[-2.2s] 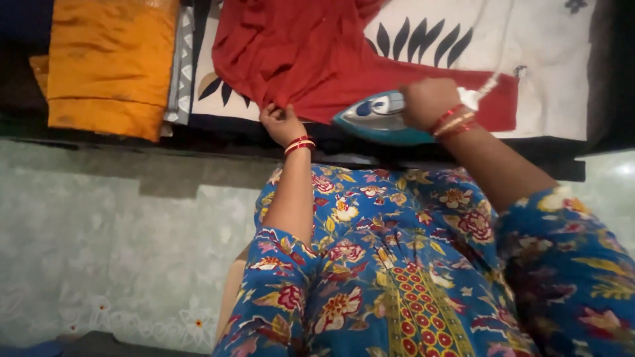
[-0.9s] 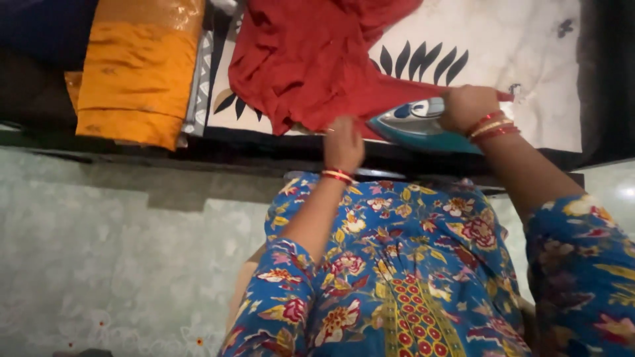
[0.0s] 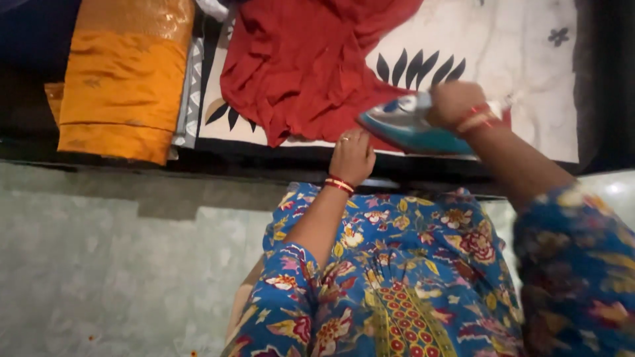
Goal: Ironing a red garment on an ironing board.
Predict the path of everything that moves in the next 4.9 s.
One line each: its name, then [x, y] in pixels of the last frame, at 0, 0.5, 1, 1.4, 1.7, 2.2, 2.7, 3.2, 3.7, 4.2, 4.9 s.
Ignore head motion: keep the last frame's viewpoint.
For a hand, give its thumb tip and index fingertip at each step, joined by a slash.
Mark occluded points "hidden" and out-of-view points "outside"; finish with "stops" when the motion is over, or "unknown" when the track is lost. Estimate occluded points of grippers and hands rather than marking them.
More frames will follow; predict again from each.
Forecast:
teal and white steam iron: [417, 126] [419, 108] [411, 109] [405, 103] [405, 104] [429, 145] [457, 109] [525, 136] [537, 145] [550, 90] [591, 45]
left hand: [371, 151]/[367, 139] [387, 154]/[368, 126] [382, 153]/[367, 127] [373, 143]/[358, 117] [347, 133]/[340, 105] [367, 143]/[372, 117] [385, 151]/[376, 128] [387, 151]/[374, 126] [379, 154]/[375, 126] [369, 153]/[377, 124] [376, 143]/[376, 124]
right hand: [428, 113]/[434, 106] [431, 97]/[437, 89] [424, 94]/[435, 93] [419, 89]/[425, 88] [422, 83]/[431, 83] [430, 140]/[443, 130] [476, 94]/[484, 92] [545, 128]/[555, 124] [546, 137]/[557, 130] [564, 79]/[583, 83] [580, 64]/[608, 68]

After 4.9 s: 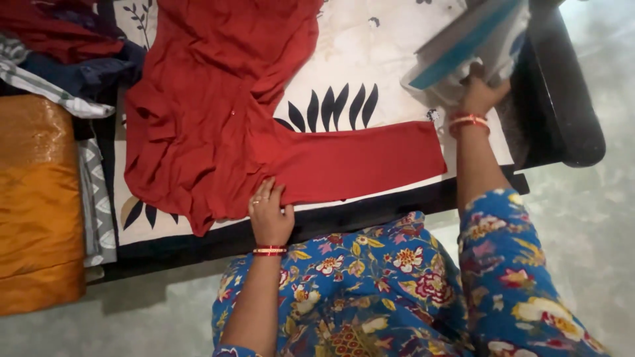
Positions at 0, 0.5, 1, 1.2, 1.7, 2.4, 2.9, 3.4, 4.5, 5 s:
teal and white steam iron: [468, 52] [456, 51] [437, 67] [437, 67] [437, 67] [437, 67] [437, 67] [437, 67] [397, 152] [375, 130]
red long-sleeved garment: [226, 124] [231, 113] [227, 118] [223, 122] [169, 115] [141, 147] [187, 155] [191, 145] [191, 159] [191, 159]
left hand: [287, 203]/[281, 185] [282, 199]/[279, 184] [271, 193]/[268, 185] [267, 191]/[264, 183] outside outside [266, 83]/[265, 85] [257, 87]/[260, 86] [344, 213]/[344, 201] [401, 196]/[408, 184]
right hand: [469, 66]/[500, 61] [457, 78]/[489, 59] [444, 109]/[467, 100] [381, 178]/[391, 158] [314, 202]/[294, 192] [329, 187]/[329, 172] [430, 149]/[432, 149] [400, 166]/[419, 151] [394, 153]/[417, 126] [372, 125]/[393, 94]

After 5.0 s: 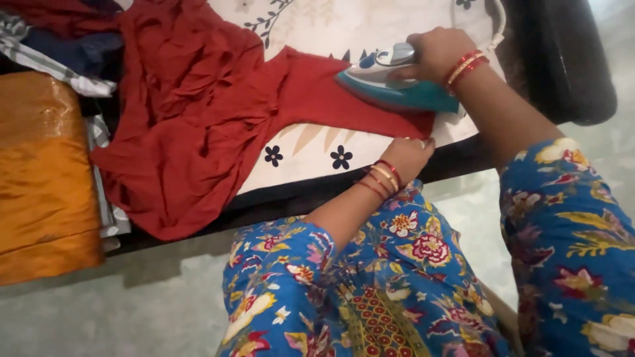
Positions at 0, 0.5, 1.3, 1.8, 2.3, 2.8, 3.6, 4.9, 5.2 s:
teal and white steam iron: [397, 84] [396, 85] [397, 86] [398, 87] [396, 89] [400, 107] [362, 110] [333, 112] [342, 108]
red long-sleeved garment: [213, 114] [218, 113] [215, 113] [216, 113] [210, 109] [210, 109] [204, 118] [198, 115] [195, 111]
left hand: [421, 154]/[429, 141] [427, 146]/[426, 145] [431, 165]/[431, 156] [425, 142]/[425, 140] [427, 155]/[426, 153] [440, 168]/[437, 169] [271, 127]/[260, 118] [263, 127]/[253, 116] [275, 130]/[271, 124]
right hand: [394, 78]/[416, 45] [393, 80]/[414, 50] [394, 87]/[412, 61] [396, 89]/[413, 62] [393, 91]/[413, 64] [397, 110]/[414, 83] [357, 114]/[380, 84] [321, 114]/[343, 89] [328, 110]/[353, 90]

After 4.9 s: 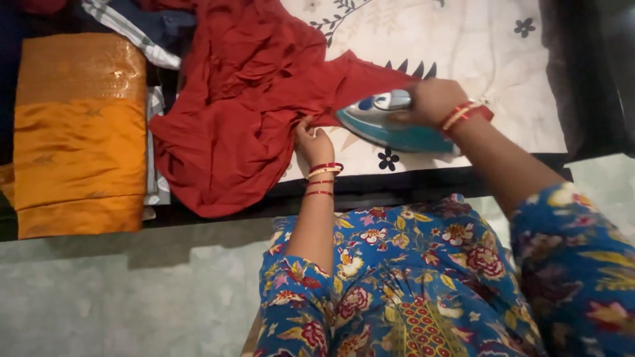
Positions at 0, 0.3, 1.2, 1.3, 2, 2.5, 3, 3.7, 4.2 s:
teal and white steam iron: [397, 123] [406, 120] [406, 94] [405, 93] [402, 98] [371, 85] [350, 79] [355, 88] [358, 71]
red long-sleeved garment: [263, 107] [265, 103] [256, 93] [256, 93] [256, 93] [256, 93] [252, 90] [258, 90] [257, 85]
left hand: [318, 129]/[309, 117] [334, 133]/[329, 126] [372, 138]/[363, 120] [372, 136]/[363, 122] [370, 134]/[361, 121] [336, 121]/[326, 107] [315, 110]/[311, 84] [330, 115]/[328, 94] [354, 128]/[350, 105]
right hand: [390, 122]/[412, 102] [398, 120]/[421, 104] [397, 84]/[426, 77] [396, 83]/[424, 76] [394, 86]/[424, 80] [367, 65]/[393, 66] [338, 58]/[361, 60] [349, 72]/[372, 72] [354, 51]/[379, 53]

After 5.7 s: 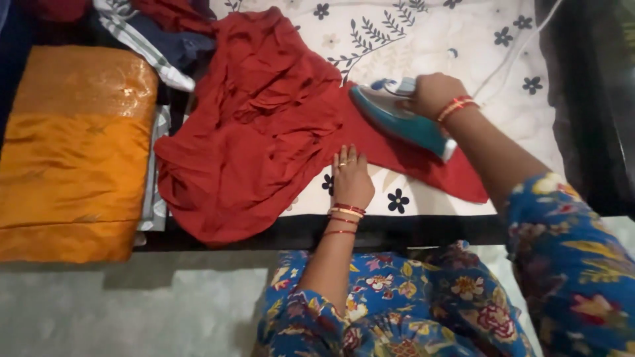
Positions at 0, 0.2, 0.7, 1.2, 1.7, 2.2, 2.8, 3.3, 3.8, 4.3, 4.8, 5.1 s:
teal and white steam iron: [402, 116] [401, 108] [494, 152] [438, 128] [401, 119] [410, 151] [411, 154] [408, 153] [411, 157] [417, 157] [413, 161] [412, 159]
left hand: [364, 171]/[361, 151] [365, 171]/[361, 154] [368, 169]/[363, 151] [363, 169]/[359, 155] [354, 163]/[350, 139] [353, 164]/[351, 132] [351, 164]/[346, 131] [348, 162]/[343, 131] [346, 163]/[342, 133] [345, 163]/[339, 133] [348, 158]/[348, 135] [346, 157]/[346, 134]
right hand: [399, 107]/[422, 98] [400, 101]/[422, 90] [500, 145]/[525, 139] [437, 125]/[464, 114] [401, 114]/[422, 99] [410, 150]/[425, 131] [414, 153]/[429, 134] [415, 152]/[422, 130] [414, 122]/[419, 139] [412, 126]/[427, 144] [410, 134]/[427, 143] [406, 133]/[420, 133]

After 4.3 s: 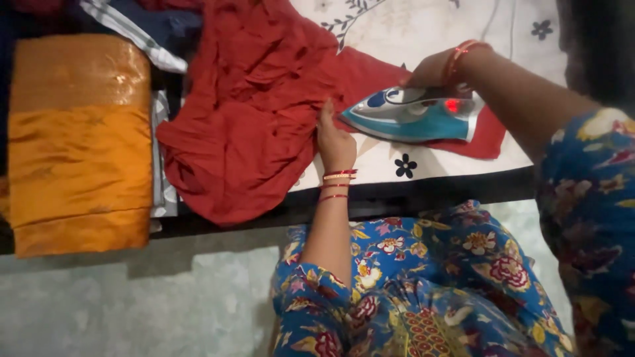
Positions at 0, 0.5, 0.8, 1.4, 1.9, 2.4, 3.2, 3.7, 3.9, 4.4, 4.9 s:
teal and white steam iron: [410, 117] [407, 122] [405, 120] [403, 120] [408, 119] [404, 120] [484, 58] [481, 69] [517, 67] [593, 74] [431, 87]
left hand: [336, 131]/[328, 99] [339, 125]/[336, 100] [337, 125]/[335, 101] [336, 123]/[334, 100] [332, 123]/[329, 99] [327, 123]/[323, 98] [322, 127]/[319, 103] [322, 127]/[321, 103] [323, 125]/[323, 103] [325, 126]/[327, 107] [334, 128]/[320, 107]
right hand: [402, 84]/[420, 102] [401, 93]/[419, 102] [396, 93]/[413, 93] [383, 99]/[411, 100] [409, 84]/[424, 98] [409, 96]/[407, 94] [545, 56]/[516, 45] [531, 79]/[505, 68] [575, 73]/[548, 54] outside [427, 73]/[458, 67]

